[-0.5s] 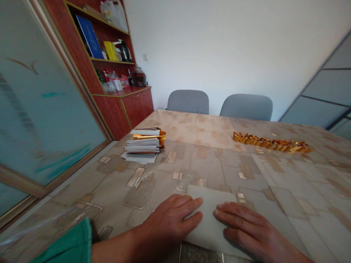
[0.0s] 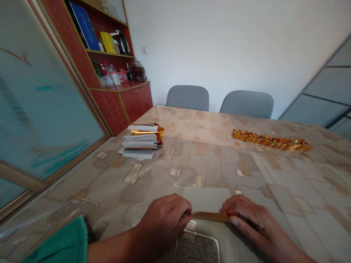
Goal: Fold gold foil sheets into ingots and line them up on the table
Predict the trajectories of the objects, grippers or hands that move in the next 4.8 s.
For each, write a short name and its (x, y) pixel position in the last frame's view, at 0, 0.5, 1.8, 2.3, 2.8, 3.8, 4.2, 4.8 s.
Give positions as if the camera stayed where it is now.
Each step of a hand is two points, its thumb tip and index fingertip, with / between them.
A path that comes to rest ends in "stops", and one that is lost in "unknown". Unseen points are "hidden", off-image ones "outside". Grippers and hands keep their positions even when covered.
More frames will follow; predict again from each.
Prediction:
gold foil sheet: (207, 205) (208, 198) (208, 197) (209, 196) (209, 197) (209, 196) (209, 198) (210, 194)
left hand: (191, 214)/(190, 218) (207, 242)/(214, 205) outside/(216, 210) outside/(217, 209) outside/(213, 207) outside/(209, 212) (190, 229)/(199, 214) (195, 203)/(196, 204)
right hand: (229, 217)/(225, 225) (218, 194)/(222, 202) (222, 189)/(223, 190) (221, 239)/(209, 210) (219, 241)/(215, 211) (212, 225)/(205, 213) (235, 236)/(226, 220) (213, 208)/(208, 210)

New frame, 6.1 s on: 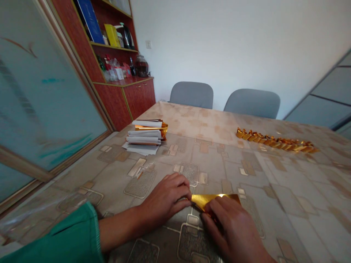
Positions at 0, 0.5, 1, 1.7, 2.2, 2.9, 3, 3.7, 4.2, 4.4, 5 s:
gold foil sheet: (214, 202) (214, 201) (215, 201) (215, 201) (215, 201) (215, 200) (215, 199) (213, 198) (208, 199) (205, 200) (220, 204)
left hand: (192, 203)/(191, 203) (195, 200)/(190, 196) (197, 200)/(189, 194) (196, 197)/(189, 194) (196, 196)/(188, 193) (195, 228)/(208, 213) (195, 230)/(209, 213) (195, 234)/(213, 215) (183, 216)/(193, 197) (188, 213)/(193, 196) (208, 200)/(214, 189)
right hand: (207, 212)/(208, 221) (208, 207)/(211, 223) (210, 207)/(209, 219) (206, 206)/(209, 215) (206, 213)/(204, 213) (207, 215)/(202, 202) (208, 214)/(202, 200) (209, 207)/(202, 192) (208, 209)/(201, 192) (211, 208)/(205, 191) (224, 204)/(227, 207)

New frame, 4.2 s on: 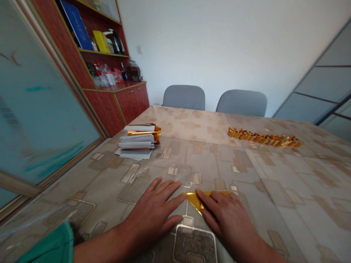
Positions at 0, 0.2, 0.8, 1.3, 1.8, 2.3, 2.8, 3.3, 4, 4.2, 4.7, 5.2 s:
gold foil sheet: (203, 199) (200, 200) (213, 203) (214, 212) (208, 207) (203, 204) (198, 213) (199, 204) (194, 211) (193, 209) stops
left hand: (179, 219)/(188, 198) (183, 215)/(187, 198) (202, 199)/(208, 189) (203, 193)/(202, 199) (200, 193)/(201, 197) (188, 183)/(194, 184) (204, 189)/(215, 187) (195, 225)/(189, 233) (183, 239)/(181, 231) (179, 227)/(175, 232) (176, 221)/(175, 224) (174, 219)/(174, 223)
right hand: (203, 209)/(196, 193) (206, 208)/(199, 191) (218, 202)/(220, 205) (226, 223)/(218, 226) (221, 215)/(216, 219) (225, 220)/(210, 212) (215, 219)/(198, 210) (205, 223)/(199, 217) (203, 221)/(199, 227) (199, 222)/(198, 229) (197, 215)/(199, 222) (195, 214)/(198, 220)

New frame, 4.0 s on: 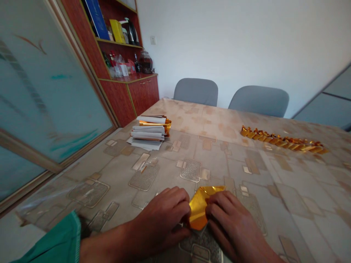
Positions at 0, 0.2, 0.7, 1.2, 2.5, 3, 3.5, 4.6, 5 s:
gold foil sheet: (201, 205) (199, 203) (197, 202) (197, 203) (200, 200) (203, 198) (199, 201) (205, 202) (203, 202)
left hand: (188, 230)/(187, 222) (184, 218)/(181, 222) (182, 212)/(181, 215) (180, 209)/(180, 213) (184, 227)/(198, 221) (189, 228)/(204, 222) (184, 227)/(196, 223) (201, 212)/(194, 209) (200, 208)/(204, 192)
right hand: (209, 216)/(205, 221) (205, 216)/(204, 222) (203, 209)/(205, 216) (201, 208)/(204, 214) (203, 208)/(208, 215) (203, 208)/(206, 214) (204, 210)/(205, 216) (210, 190)/(206, 194) (207, 187)/(209, 193)

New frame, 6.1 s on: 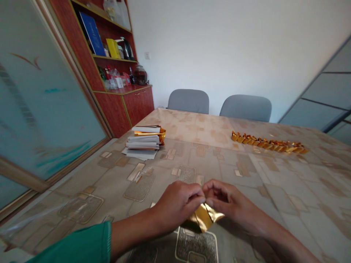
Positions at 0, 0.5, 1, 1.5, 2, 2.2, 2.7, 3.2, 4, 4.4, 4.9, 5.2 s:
gold foil sheet: (205, 216) (207, 185) (197, 190) (195, 194) (194, 197) (194, 199) (194, 195) (198, 195) (206, 211) (208, 211) (209, 219) (208, 217)
left hand: (203, 198)/(199, 210) (181, 165)/(194, 173) (197, 182)/(199, 185) (196, 182)/(194, 184) (197, 185)/(192, 186) (198, 186)/(193, 187) (197, 184)/(192, 184) (198, 193)/(195, 191) (206, 217)/(200, 223) (212, 226)/(208, 231) (200, 229)/(204, 222) (200, 228)/(205, 224)
right hand: (208, 194)/(206, 196) (213, 179)/(215, 183) (203, 189)/(208, 192) (202, 194)/(203, 202) (203, 203)/(197, 200) (206, 202)/(197, 191) (213, 199)/(204, 194) (207, 196)/(210, 204) (212, 211)/(206, 216) (213, 237)/(211, 232) (219, 223)/(221, 233) (217, 217)/(219, 226)

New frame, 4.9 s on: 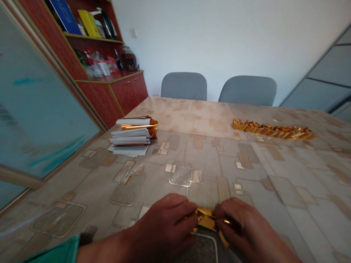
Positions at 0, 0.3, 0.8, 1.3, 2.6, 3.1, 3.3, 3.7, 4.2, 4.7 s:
left hand: (197, 234)/(202, 224) (197, 232)/(203, 226) (197, 236)/(211, 223) (197, 240)/(209, 223) (198, 239)/(212, 225) (197, 238)/(212, 222) (196, 238)/(212, 222) (193, 235)/(207, 228) outside/(207, 227) outside/(206, 233)
right hand: (219, 222)/(221, 233) (217, 215)/(219, 225) (210, 212)/(217, 218) (209, 207)/(215, 212) (208, 203)/(217, 205) (210, 201)/(216, 205) (212, 203)/(215, 209) (212, 205)/(214, 209) (209, 209)/(216, 207) (216, 196)/(214, 199)

